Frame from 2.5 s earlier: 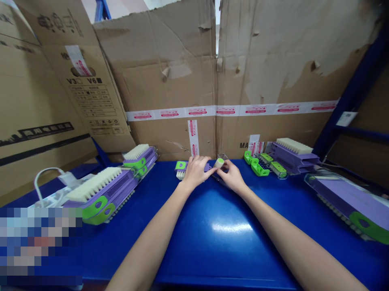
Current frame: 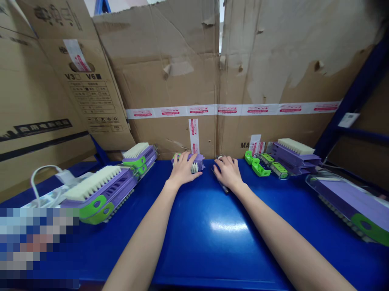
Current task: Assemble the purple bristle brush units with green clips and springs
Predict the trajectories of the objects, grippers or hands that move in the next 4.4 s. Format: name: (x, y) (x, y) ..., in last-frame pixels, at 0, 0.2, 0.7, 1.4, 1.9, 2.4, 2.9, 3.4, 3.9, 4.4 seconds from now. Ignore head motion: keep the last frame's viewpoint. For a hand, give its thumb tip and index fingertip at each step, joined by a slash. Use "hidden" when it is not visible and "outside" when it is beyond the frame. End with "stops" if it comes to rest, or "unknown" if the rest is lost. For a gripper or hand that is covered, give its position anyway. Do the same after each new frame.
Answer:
purple bristle brush body: (194, 163) (196, 164) (196, 163) (198, 166) (199, 166) (208, 163) (212, 166) (214, 167) (217, 163) (217, 160)
green U-shaped clip: (176, 157) (177, 157) (181, 158) (185, 159) (188, 159) (194, 165) (201, 172) (201, 173) (199, 161) (186, 154)
left hand: (201, 172)/(197, 154) (201, 174)/(198, 154) (191, 159)/(189, 155) (191, 157)/(188, 156) (191, 157)/(192, 160) (197, 153)/(197, 154) (206, 176)/(204, 158) (203, 176)/(204, 159) (207, 168)/(200, 156) (193, 156)/(189, 153)
right hand: (215, 165)/(215, 162) (214, 165)/(213, 163) (214, 165)/(214, 161) (209, 170)/(211, 153) (211, 168)/(212, 156) (221, 155)/(223, 153) (225, 157)/(220, 164) (225, 161)/(218, 165) (229, 159)/(223, 160) (230, 159)/(225, 161)

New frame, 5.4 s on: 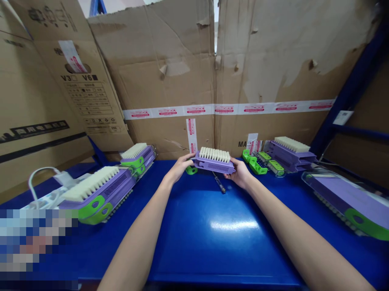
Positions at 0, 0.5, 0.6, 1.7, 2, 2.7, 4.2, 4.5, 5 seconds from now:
purple bristle brush body: (215, 161) (214, 162) (216, 160) (196, 169) stops
flat green slotted plate: hidden hidden hidden (202, 149) (210, 155) (219, 161) (228, 214) stops
metal coil spring: hidden hidden hidden (191, 151) (199, 154) (205, 157) (168, 157) (176, 184) (176, 184)
left hand: (195, 163)/(200, 155) (199, 162)/(197, 160) (196, 158)/(193, 156) (176, 149)/(174, 149) (184, 147)/(181, 148) (194, 150)/(190, 148) (164, 156)/(163, 158) (167, 154)/(166, 161) (180, 155)/(176, 165)
right hand: (227, 158)/(223, 159) (228, 157)/(225, 158) (230, 156)/(227, 157) (200, 172)/(206, 170) (198, 174)/(205, 173) (216, 158)/(216, 156) (218, 165)/(214, 159) (223, 167)/(223, 157) (223, 164)/(226, 165)

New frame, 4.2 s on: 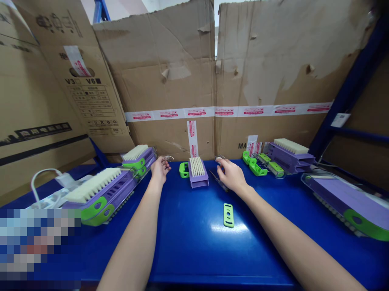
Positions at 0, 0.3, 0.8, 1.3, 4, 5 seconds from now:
clear cap with pale roller: (221, 158) (221, 158) (224, 166) (221, 181) (288, 184) (288, 184)
metal coil spring: (169, 158) (178, 183) stops
purple brush with green clip: (345, 204) (345, 204) (345, 204) (345, 204) (257, 192) (229, 165)
left hand: (165, 157)/(164, 159) (168, 155)/(167, 163) (181, 156)/(177, 166) (182, 159)/(179, 168) stops
right hand: (219, 167)/(215, 161) (223, 168)/(223, 158) (224, 166)/(226, 166) (226, 182)/(223, 182) (252, 202)/(258, 190) (201, 165)/(211, 146)

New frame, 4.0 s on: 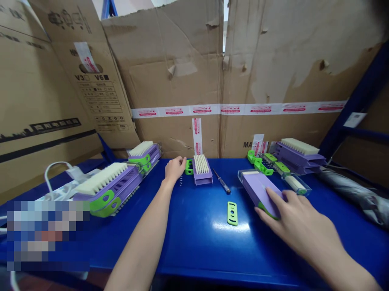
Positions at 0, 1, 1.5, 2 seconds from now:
purple bristle brush body: (202, 170) (204, 162) hidden hidden
purple brush with green clip: (261, 192) (234, 163) stops
right hand: (256, 201)/(263, 189) (205, 163)/(216, 143) unknown

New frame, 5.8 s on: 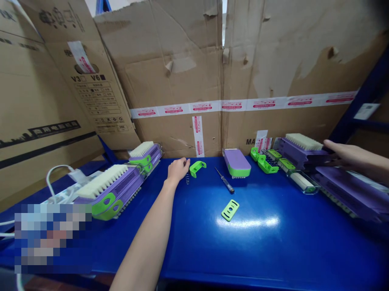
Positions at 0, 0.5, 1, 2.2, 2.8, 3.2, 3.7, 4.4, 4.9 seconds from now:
flat green slotted plate: (230, 210) (230, 210) (230, 210) hidden hidden hidden (304, 179) stops
metal coil spring: (188, 179) (188, 179) (188, 179) (188, 179) (188, 179) (188, 179) (188, 179) (189, 164) (220, 169)
left hand: (189, 160)/(187, 167) (189, 160)/(187, 167) (190, 160)/(187, 167) (190, 161)/(187, 167) (190, 161)/(187, 167) (190, 161)/(187, 167) (191, 160)/(188, 167) (184, 151)/(177, 148) (215, 150)/(213, 150)

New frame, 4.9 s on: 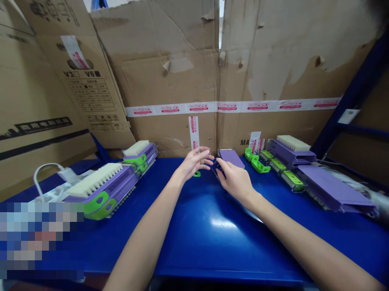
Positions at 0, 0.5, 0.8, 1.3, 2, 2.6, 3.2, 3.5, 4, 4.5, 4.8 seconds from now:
green U-shaped clip: (197, 174) (197, 174) (197, 174) (197, 174) (194, 171) (208, 193) (232, 221) (262, 213) (264, 194) (268, 180) (269, 178)
metal coil spring: (214, 167) (273, 190) (286, 188) (287, 191) (287, 191) (287, 191) (287, 191) (287, 191) (287, 191) hidden hidden
left hand: (210, 149)/(208, 150) (183, 156)/(182, 158) (182, 156)/(181, 158) (182, 157)/(182, 159) (197, 168)/(196, 160) (207, 192)/(207, 187) (200, 175)/(200, 173) stops
right hand: (219, 169)/(217, 161) (275, 198)/(276, 194) (288, 197)/(290, 195) (303, 210)/(295, 199) (288, 194)/(290, 188) (215, 206)/(215, 192) (250, 234)/(243, 235) (274, 229)/(269, 223) (256, 198)/(269, 204) (270, 186)/(277, 190) (272, 184)/(279, 190)

